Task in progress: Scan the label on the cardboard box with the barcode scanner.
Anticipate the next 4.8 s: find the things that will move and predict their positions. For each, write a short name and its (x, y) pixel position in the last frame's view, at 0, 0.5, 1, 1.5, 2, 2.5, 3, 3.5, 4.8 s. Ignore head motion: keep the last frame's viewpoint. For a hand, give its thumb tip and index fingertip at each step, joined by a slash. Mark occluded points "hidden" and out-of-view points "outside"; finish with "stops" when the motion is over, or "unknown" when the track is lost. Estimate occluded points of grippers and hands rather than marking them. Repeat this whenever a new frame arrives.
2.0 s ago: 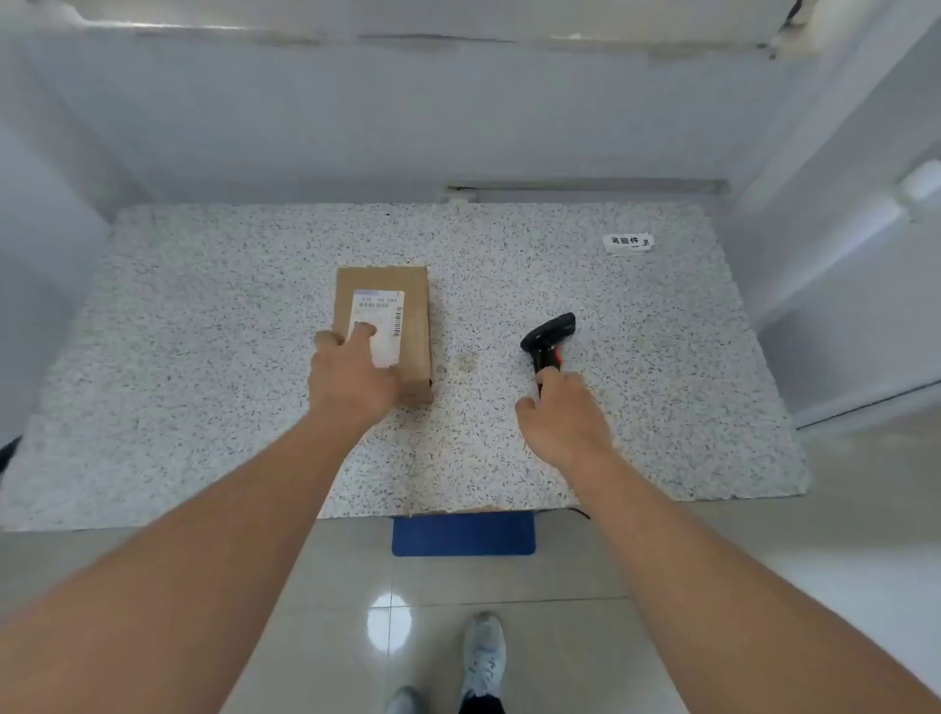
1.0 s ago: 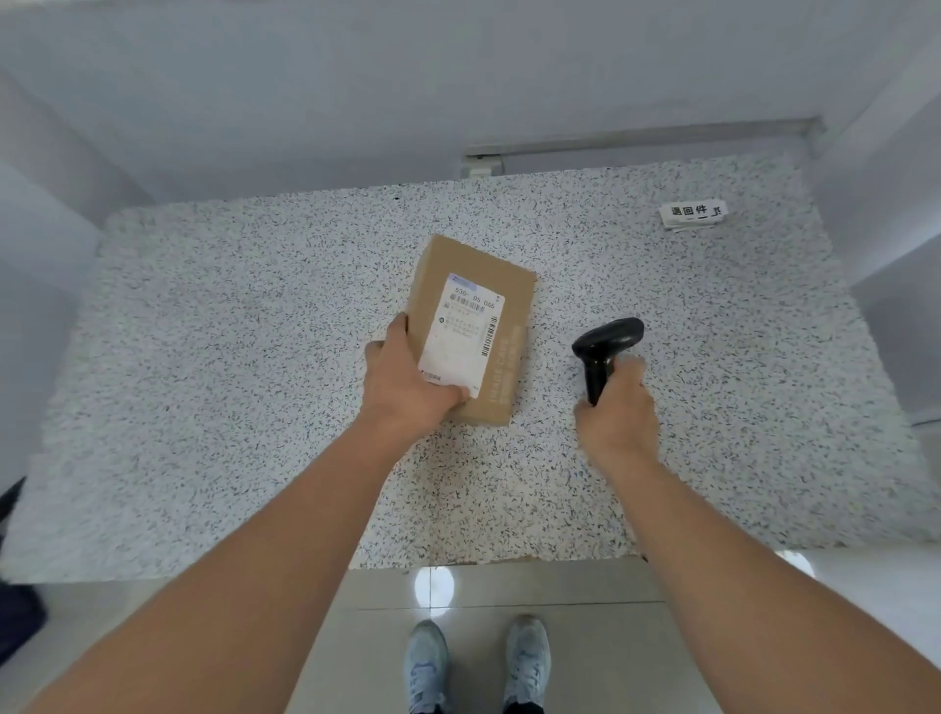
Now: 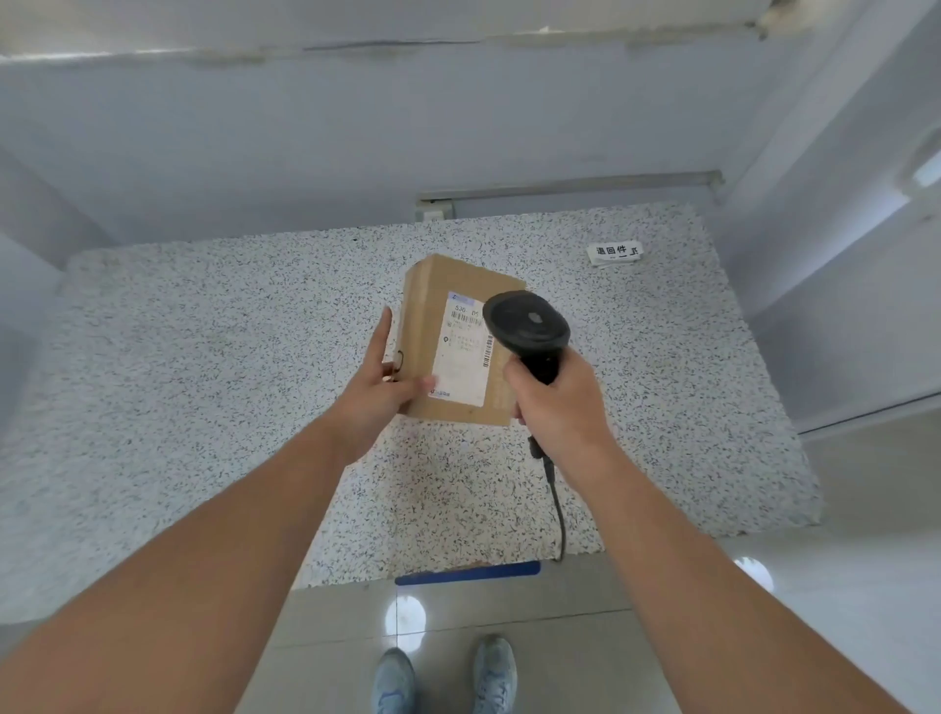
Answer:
cardboard box with shipping label: (460, 340) (448, 304) (431, 326) (428, 320) (432, 322) (422, 322) (420, 317) (413, 325) (461, 350)
black barcode scanner: (535, 349) (532, 331) (516, 344) (510, 360) (518, 363) (510, 372) (516, 369) (503, 350) (556, 390)
left hand: (433, 385)/(388, 313) (429, 365)/(386, 272) (414, 386)/(371, 295) (412, 381)/(366, 287) (412, 385)/(366, 288) (403, 387)/(354, 290) (400, 385)/(350, 284) (387, 384)/(350, 295) (432, 380)/(414, 326)
right hand: (509, 362)/(514, 369) (500, 352)/(508, 364) (486, 367)/(493, 380) (483, 380)/(486, 403) (483, 383)/(484, 406) (477, 397)/(478, 423) (477, 389)/(479, 394) (470, 376)/(491, 353) (529, 407)/(573, 395)

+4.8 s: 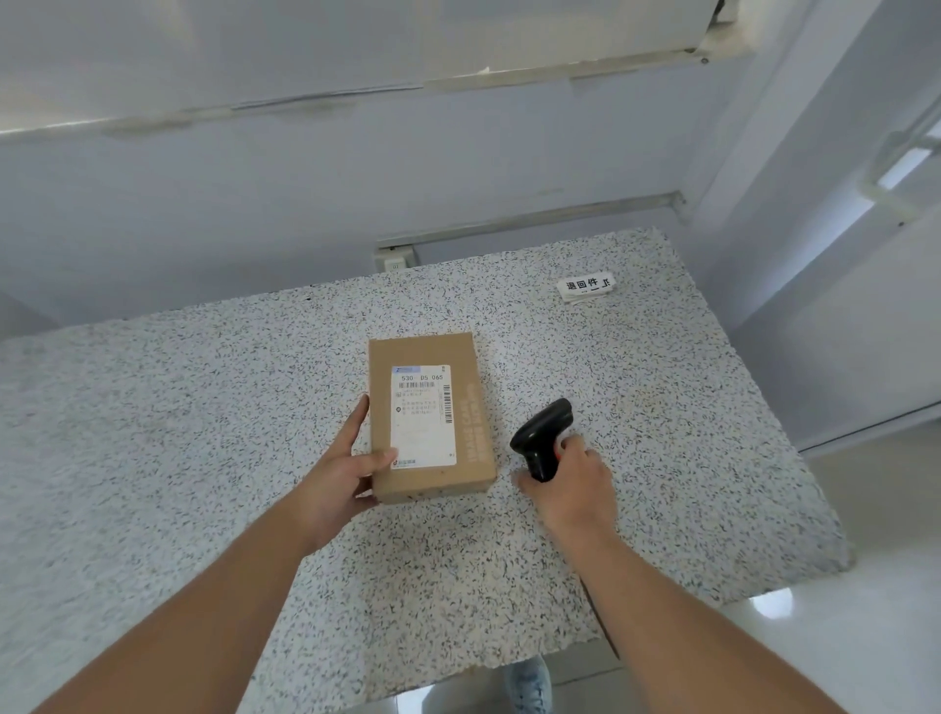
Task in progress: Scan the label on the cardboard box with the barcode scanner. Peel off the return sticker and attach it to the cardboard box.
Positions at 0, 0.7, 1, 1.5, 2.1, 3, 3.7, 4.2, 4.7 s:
white return sticker with black characters: (585, 284) (585, 284) (591, 275) (586, 280) (537, 275) (458, 295) (430, 286) (435, 287) (455, 291)
left hand: (398, 458)/(374, 396) (469, 320)/(448, 285) (524, 304)/(515, 277) (528, 303)/(526, 291) (529, 279)/(537, 287) (447, 316)/(449, 286) (415, 300)/(412, 276) (420, 303)/(414, 277) (445, 314)/(431, 278)
right hand: (513, 471)/(560, 451) (572, 298)/(573, 294) (576, 281)/(575, 288) (578, 287)/(576, 305) (542, 281)/(540, 274) (461, 287)/(463, 282) (436, 277)/(435, 272) (439, 277)/(436, 271) (465, 286)/(460, 279)

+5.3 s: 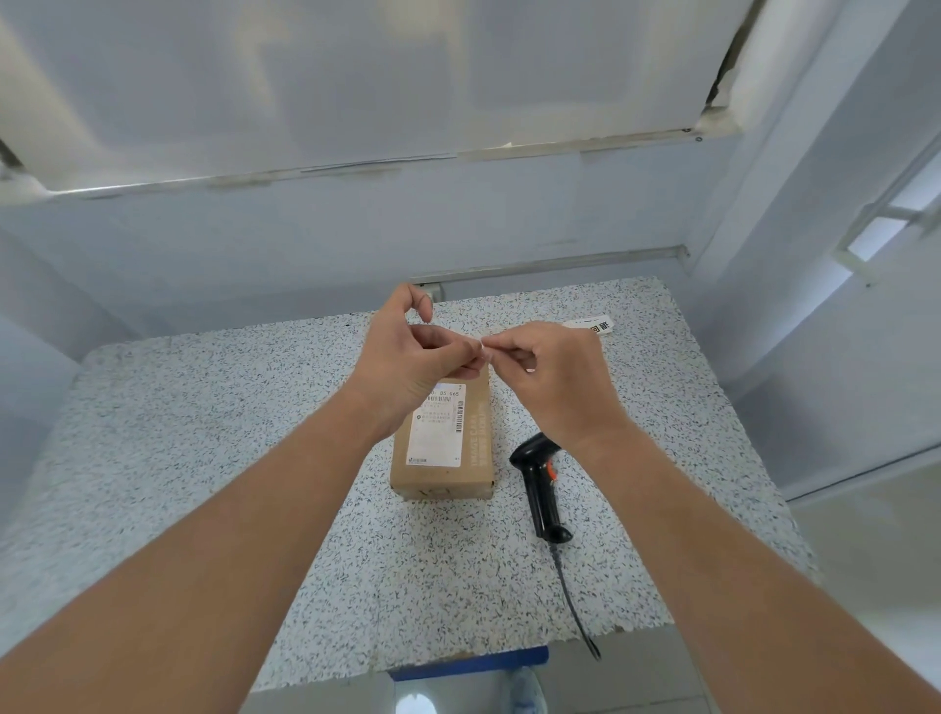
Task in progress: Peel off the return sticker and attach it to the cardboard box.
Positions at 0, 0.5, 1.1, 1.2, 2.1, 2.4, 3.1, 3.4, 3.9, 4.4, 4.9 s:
white return sticker with black characters: (484, 350) (495, 355) (487, 364) (485, 364) (491, 358) (492, 357) (478, 350) (473, 345) (464, 325) (500, 322) (523, 322)
sticker backing paper: hidden hidden hidden hidden hidden hidden hidden hidden (448, 356) (443, 336) (396, 390)
left hand: (472, 353)/(428, 318) (483, 357)/(443, 317) (475, 353)/(429, 318) (474, 354)/(429, 319) (485, 344)/(444, 303) (487, 348)/(446, 302) (468, 343)/(421, 300) (463, 341)/(420, 301) (444, 343)/(406, 303) (414, 351)/(398, 337) (394, 360)/(392, 351)
right hand: (490, 350)/(488, 338) (503, 357)/(500, 344) (496, 359)/(494, 341) (496, 358)/(494, 342) (505, 352)/(503, 332) (509, 350)/(506, 332) (493, 341)/(488, 325) (486, 340)/(483, 326) (484, 331)/(478, 327) (523, 333)/(517, 334) (538, 333)/(535, 332)

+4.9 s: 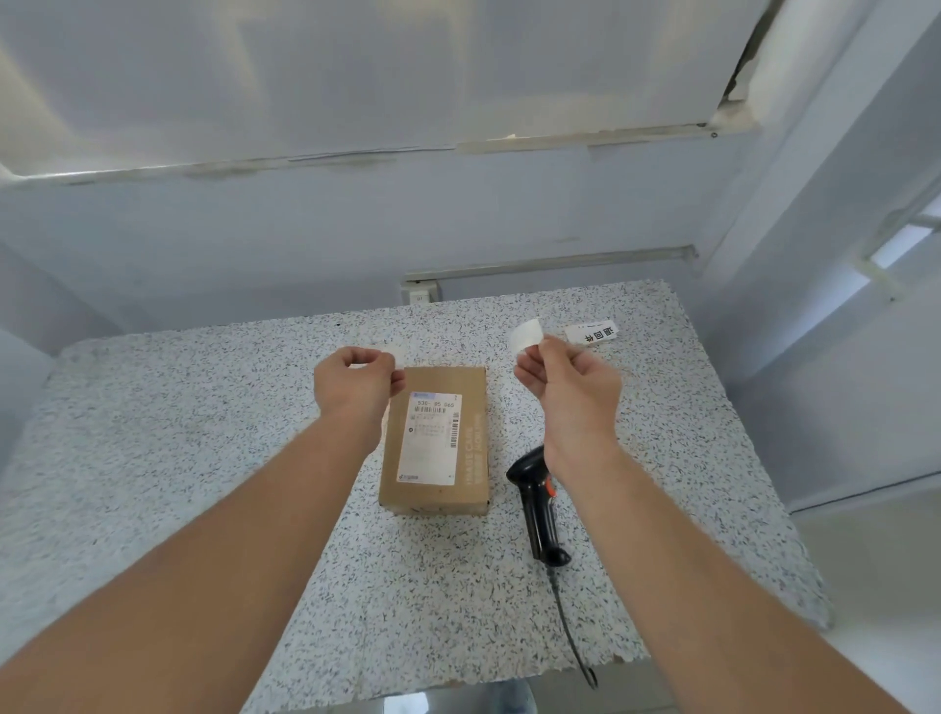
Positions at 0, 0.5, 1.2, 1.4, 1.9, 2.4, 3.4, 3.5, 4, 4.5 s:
white return sticker with black characters: (525, 336) (457, 377) (415, 409) (414, 410) (425, 390) (432, 378) (435, 379) (436, 379) (438, 374) (443, 376)
sticker backing paper: (387, 400) (376, 447) (382, 458) stops
left hand: (385, 371)/(382, 362) (353, 407)/(357, 413) (410, 401)/(408, 411) (406, 405)/(406, 417) (391, 390)/(395, 400) (408, 364)/(403, 378) (410, 364)/(408, 373) (412, 362)/(408, 373) (413, 362)/(403, 370) (416, 375)/(433, 366)
right hand: (542, 349)/(538, 347) (473, 389)/(468, 382) (416, 414)/(417, 405) (414, 418)/(414, 410) (454, 384)/(459, 379) (462, 367)/(460, 378) (457, 367)/(463, 374) (456, 366)/(463, 372) (461, 369)/(471, 366) (438, 368)/(469, 365)

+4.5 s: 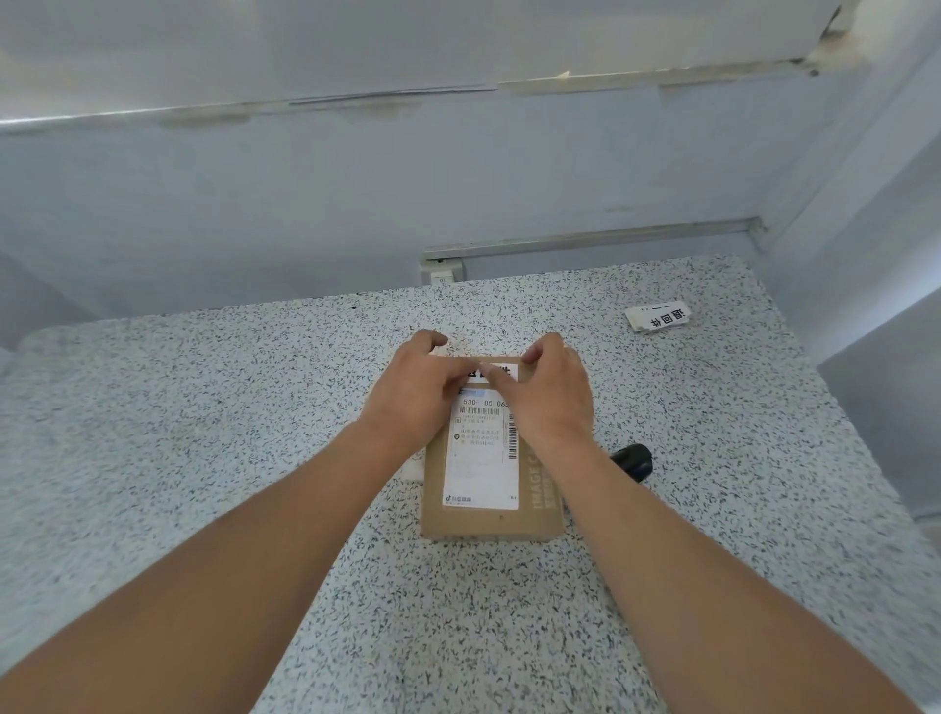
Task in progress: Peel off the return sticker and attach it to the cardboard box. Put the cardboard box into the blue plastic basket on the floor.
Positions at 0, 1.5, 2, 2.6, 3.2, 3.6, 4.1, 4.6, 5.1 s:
cardboard box with shipping label: (491, 446) (473, 441) (342, 463) outside hidden hidden hidden hidden hidden
white return sticker with black characters: (493, 374) (468, 366) (289, 333) hidden hidden hidden hidden hidden hidden
left hand: (458, 374)/(478, 361) (418, 458)/(395, 392) (220, 536)/(144, 391) unknown
right hand: (486, 364)/(525, 360) (516, 445)/(546, 379) (400, 498)/(478, 360) unknown

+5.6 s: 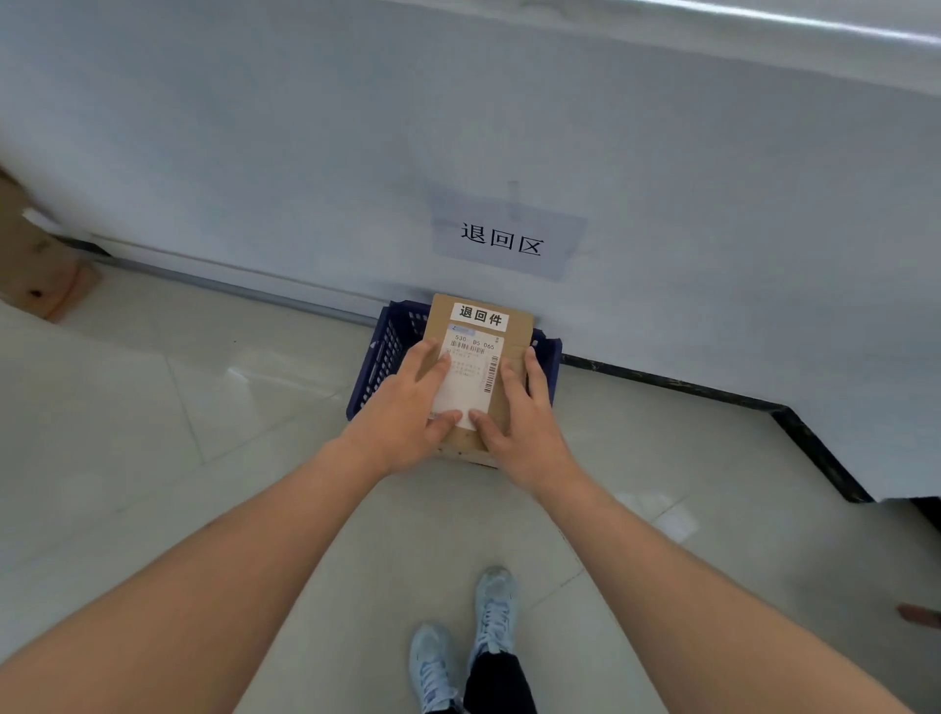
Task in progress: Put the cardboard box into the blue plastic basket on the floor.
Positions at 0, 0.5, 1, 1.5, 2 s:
cardboard box with shipping label: (472, 378) (459, 352) (437, 372) (452, 385) (455, 388)
white return sticker with black characters: (479, 317) (463, 309) (444, 341) (456, 357) (460, 363)
left hand: (457, 411)/(439, 352) (445, 382)/(435, 335) (424, 398)/(423, 361) (438, 411)/(444, 374) (442, 414)/(449, 381)
right hand: (474, 413)/(506, 357) (460, 383)/(476, 340) (437, 402)/(445, 367) (455, 409)/(454, 379) (458, 413)/(461, 381)

